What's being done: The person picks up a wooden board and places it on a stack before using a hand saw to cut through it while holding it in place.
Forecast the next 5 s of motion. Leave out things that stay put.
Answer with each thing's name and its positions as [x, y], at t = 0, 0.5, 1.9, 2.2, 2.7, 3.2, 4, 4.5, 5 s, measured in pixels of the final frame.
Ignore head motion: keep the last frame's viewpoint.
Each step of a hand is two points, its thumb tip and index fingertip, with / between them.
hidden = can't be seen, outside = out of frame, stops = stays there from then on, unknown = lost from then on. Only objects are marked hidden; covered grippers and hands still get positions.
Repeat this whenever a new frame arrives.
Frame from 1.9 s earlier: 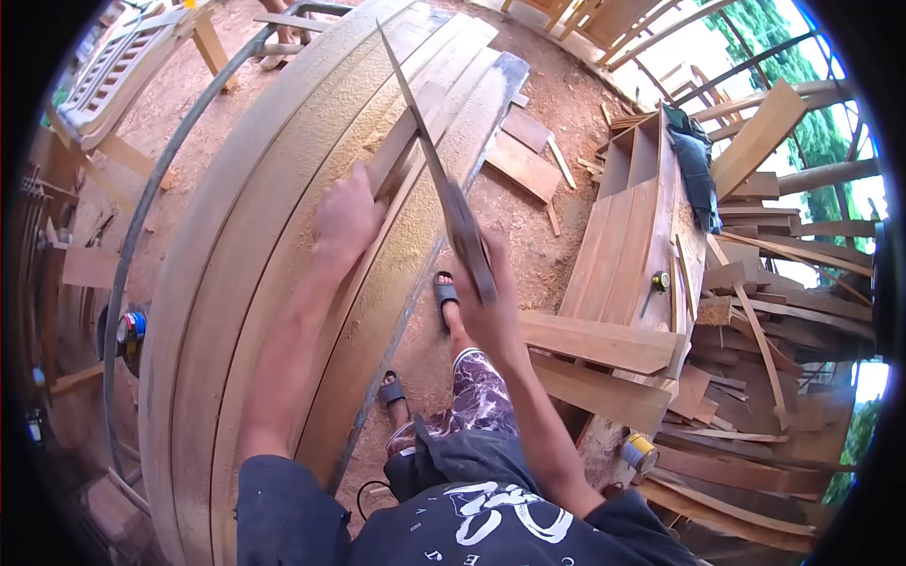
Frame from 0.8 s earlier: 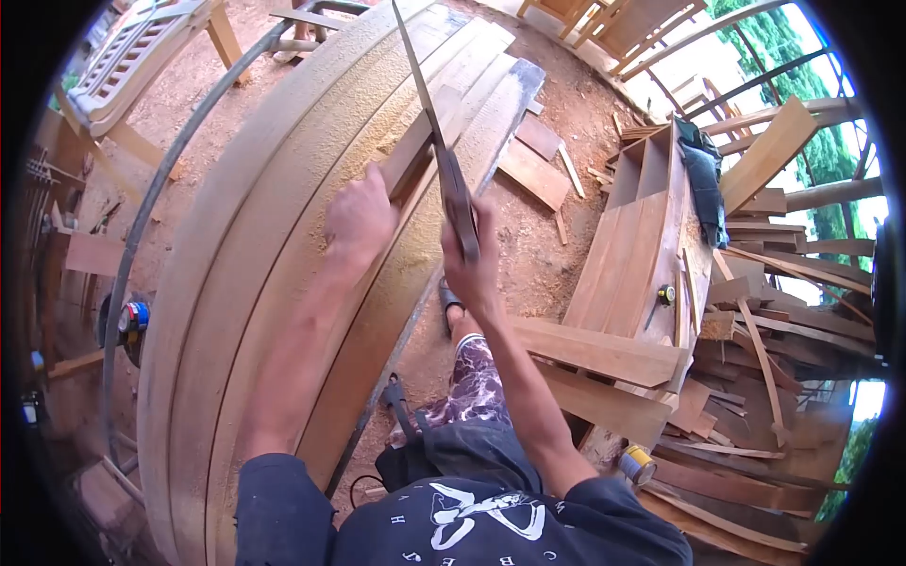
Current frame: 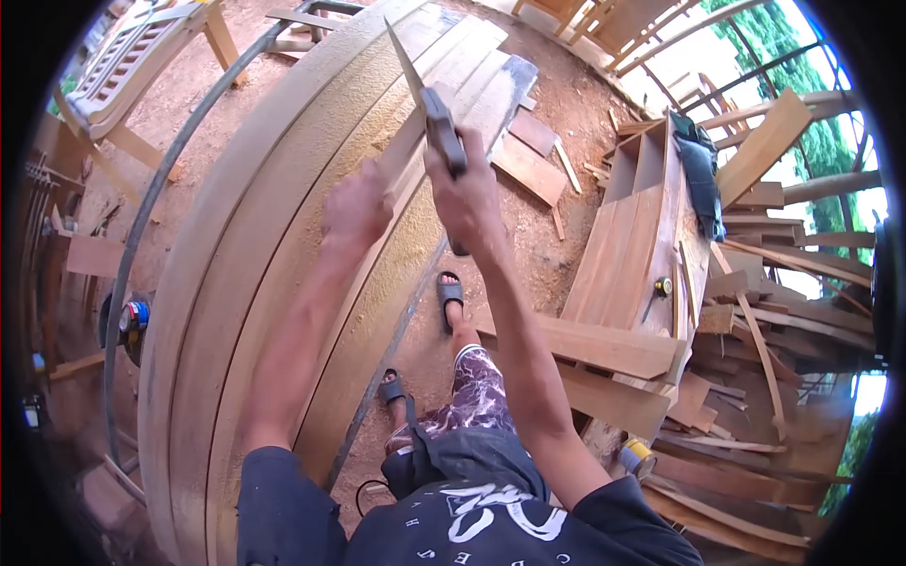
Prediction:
hand saw: [429, 103] [432, 135] [415, 107] [427, 124] [425, 130] [425, 130] [425, 130] [425, 120] [464, 242]
left hand: [391, 199]/[370, 181] [386, 195]/[365, 175] [378, 194]/[361, 177] [382, 197]/[363, 175] [374, 192]/[366, 162] [378, 193]/[369, 164] [385, 194]/[367, 165] [385, 196]/[367, 174] [388, 194]/[366, 173]
right hand: [433, 161]/[450, 142] [444, 202]/[459, 177] [426, 176]/[445, 148] [440, 224]/[475, 189] [669, 298]/[666, 281] [523, 359]/[527, 347] [468, 377]/[476, 354] [436, 204]/[464, 164] [486, 338]/[503, 303]

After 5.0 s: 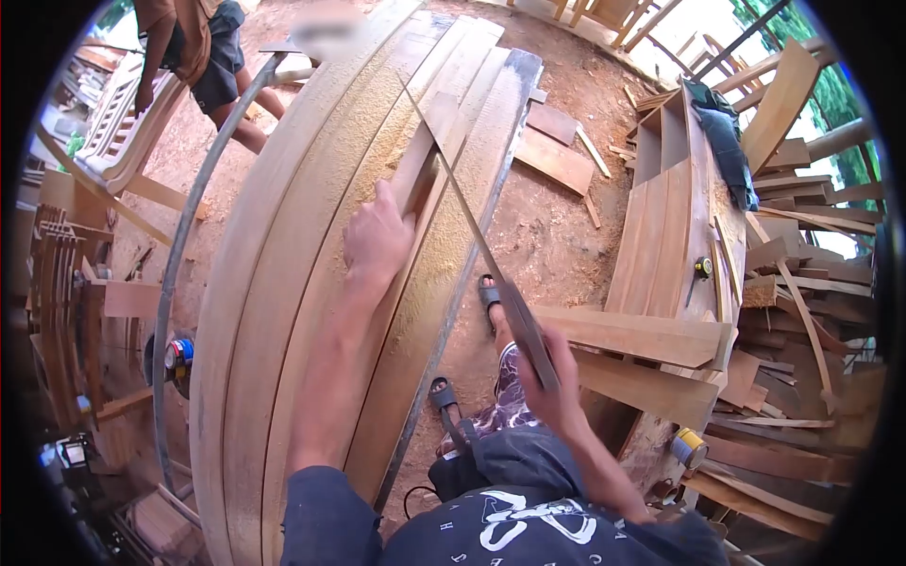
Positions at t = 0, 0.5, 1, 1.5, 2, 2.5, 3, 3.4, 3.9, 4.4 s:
hand saw: [488, 258] [514, 311] [506, 289] [453, 176] [423, 121] [455, 189] [508, 315] [474, 209] [639, 336] [443, 152]
long narrow wooden board: [408, 177] [410, 179] [407, 178] [406, 180] [406, 175] [404, 177] [408, 177] [405, 179] [404, 185] [321, 420]
left hand: [407, 216]/[382, 199] [408, 218]/[387, 203] [405, 214]/[384, 200] [404, 215]/[384, 201] [407, 216]/[382, 202] [405, 213]/[381, 199] [408, 215]/[384, 198] [408, 215]/[382, 200] [407, 222]/[379, 201] [323, 466]/[295, 467]
right hand: [521, 352]/[534, 316] [551, 443]/[567, 409] [547, 404]/[561, 373] [480, 259]/[495, 234] [443, 180]/[465, 167] [487, 278]/[496, 258] [550, 437]/[569, 410] [502, 298]/[515, 270] [604, 480]/[624, 461] [551, 250]/[552, 212]

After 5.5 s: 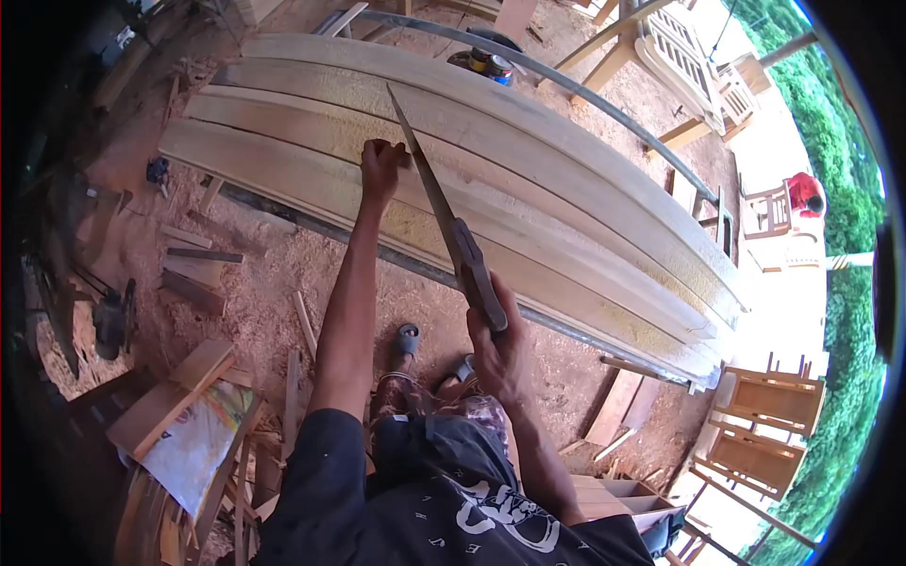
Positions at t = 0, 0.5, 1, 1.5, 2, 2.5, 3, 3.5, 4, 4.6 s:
hand saw: [444, 215] [467, 246] [464, 245] [455, 227] [448, 212] [453, 233] [421, 166] [480, 284] [469, 271] [412, 157]
long narrow wooden board: [545, 241] [543, 238] [539, 228] [540, 230] [539, 229] [531, 228] [545, 237] [535, 222] stops
right hand: [474, 313]/[491, 273] [503, 332]/[512, 292] [502, 333]/[509, 293] [492, 306]/[496, 272] [482, 282]/[484, 247] [503, 322]/[502, 295] [456, 237]/[467, 205] [529, 391]/[537, 349] [512, 374]/[522, 332] [446, 231]/[451, 203]

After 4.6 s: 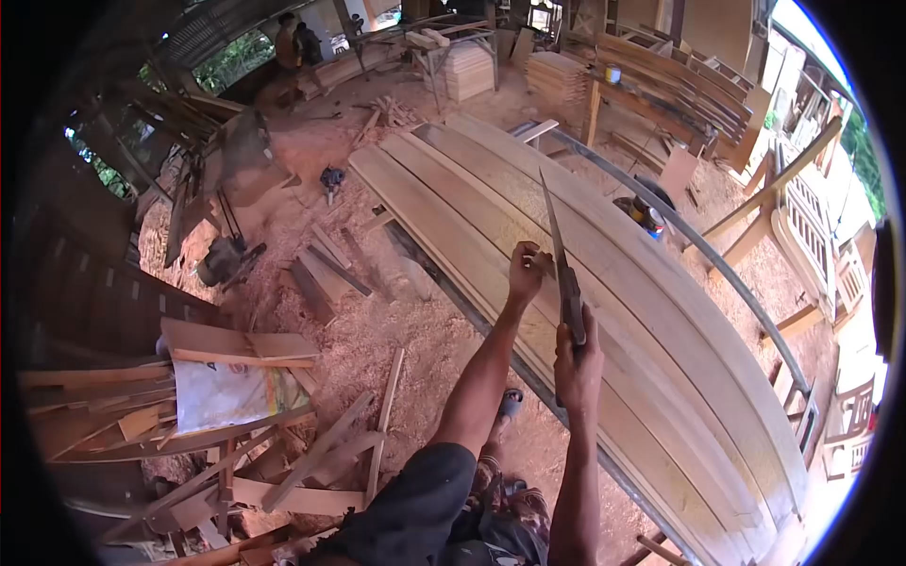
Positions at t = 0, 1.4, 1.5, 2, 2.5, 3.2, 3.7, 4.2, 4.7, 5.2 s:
hand saw: [561, 262] [587, 374] [594, 376] [657, 375] [579, 343] [571, 277] [568, 317] [568, 411] [563, 427] [571, 330]
long narrow wooden board: [637, 371] [645, 378] [650, 383] [672, 412] [644, 384] [640, 378] [634, 372] stops
left hand: [540, 252]/[535, 251] [547, 258]/[536, 246] [553, 264]/[539, 244] [588, 334]/[592, 319] [545, 254]/[534, 255] stops
right hand: [564, 331]/[576, 312] [590, 494]/[609, 462] [594, 495]/[617, 465] [633, 483]/[663, 456] [575, 435]/[600, 405] [568, 336]/[586, 313] [564, 388]/[580, 364] [557, 514]/[583, 486] [547, 530]/[577, 498] [569, 399]/[583, 373]

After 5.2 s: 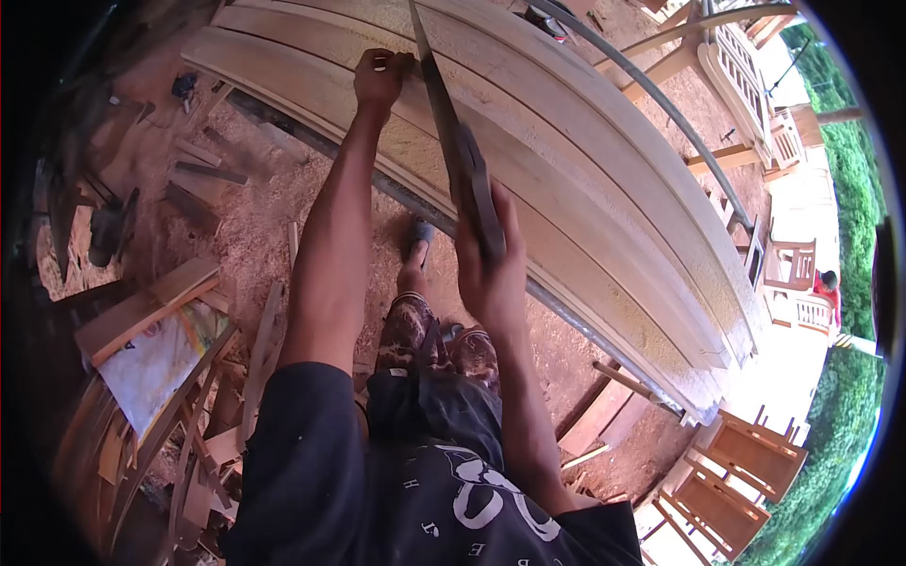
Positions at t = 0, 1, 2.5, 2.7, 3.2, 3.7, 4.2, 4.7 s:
hand saw: [447, 125] [443, 134] [470, 253] [422, 56] [455, 195] [472, 265] [438, 35] [454, 179]
long narrow wooden board: [552, 187] [549, 180] [558, 181] [558, 179] [557, 175] [552, 185] [585, 209] [559, 197]
right hand: [468, 225]/[482, 184] [458, 233]/[477, 197] [493, 417]/[518, 378] [440, 126]/[458, 101] [482, 339]/[501, 297] [495, 439]/[525, 396] [435, 118]/[468, 98] [461, 326]/[488, 274]

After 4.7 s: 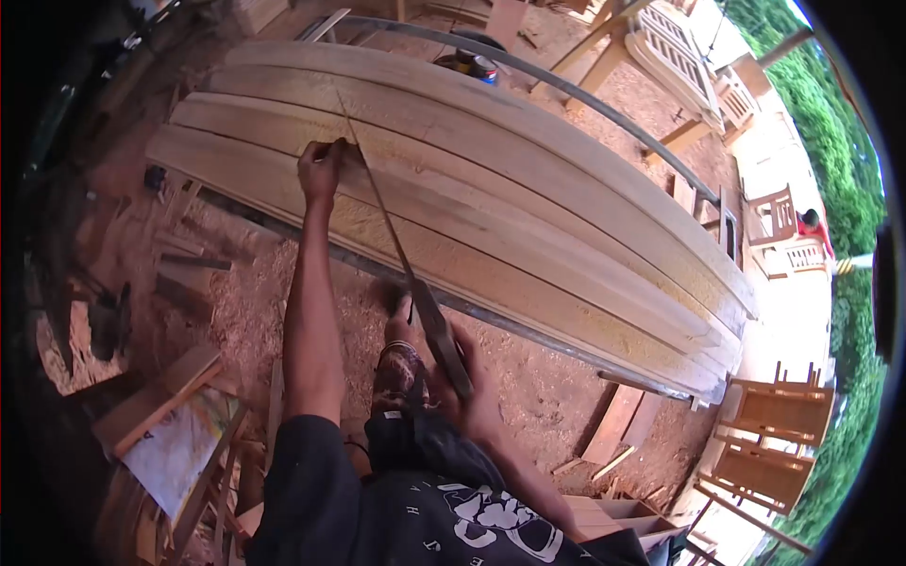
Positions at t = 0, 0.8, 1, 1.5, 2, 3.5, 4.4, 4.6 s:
hand saw: [402, 255] [436, 312] [364, 170] [431, 295] [433, 303] [384, 214] [341, 138] [416, 281]
long narrow wooden board: [510, 238] [497, 229] [498, 225] [498, 226] [499, 223] [492, 223] stops
right hand: [435, 379]/[449, 330] [495, 467]/[508, 431] [391, 237]/[400, 209] [484, 426]/[494, 387] [491, 446]/[499, 412] [418, 308]/[426, 281] [368, 194]/[377, 174] [454, 392]/[461, 355]

